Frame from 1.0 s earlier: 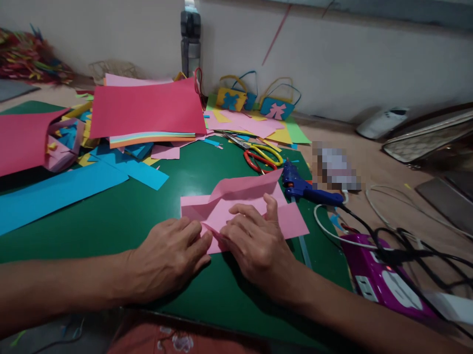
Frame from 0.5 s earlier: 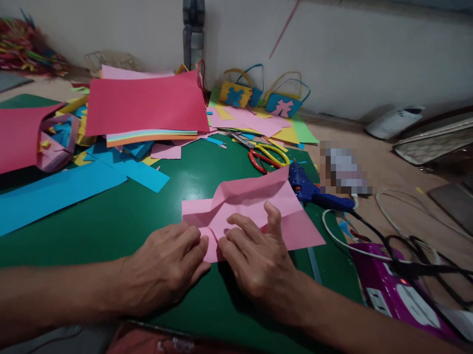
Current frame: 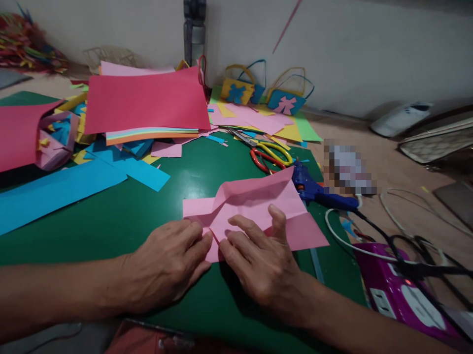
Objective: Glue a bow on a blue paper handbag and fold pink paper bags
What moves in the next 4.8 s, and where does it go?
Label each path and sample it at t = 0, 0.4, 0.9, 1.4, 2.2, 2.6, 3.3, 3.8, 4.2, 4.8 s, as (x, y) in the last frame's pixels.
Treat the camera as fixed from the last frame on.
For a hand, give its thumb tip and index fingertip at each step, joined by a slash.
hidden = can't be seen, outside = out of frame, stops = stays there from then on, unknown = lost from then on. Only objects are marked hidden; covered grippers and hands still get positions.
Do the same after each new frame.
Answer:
pink folded paper sheet: (250, 211) (250, 211) (244, 219) (245, 224) (249, 233) (252, 240) (248, 240) stops
left hand: (210, 257)/(212, 243) (210, 257)/(207, 255) (214, 258)/(212, 255) (222, 245)/(229, 228) (221, 245)/(231, 232) (218, 240)/(223, 240) (219, 262)/(210, 259) (214, 260)/(208, 258) (215, 270)/(216, 262) (218, 303)/(225, 272)
right hand: (233, 246)/(222, 245) (232, 246)/(223, 247) (270, 232)/(259, 233) (278, 235)/(264, 228) (262, 251)/(272, 261) (260, 256)/(276, 263) (254, 252)/(271, 254) (250, 243)/(271, 254) (250, 242)/(268, 255) (248, 270)/(266, 264)

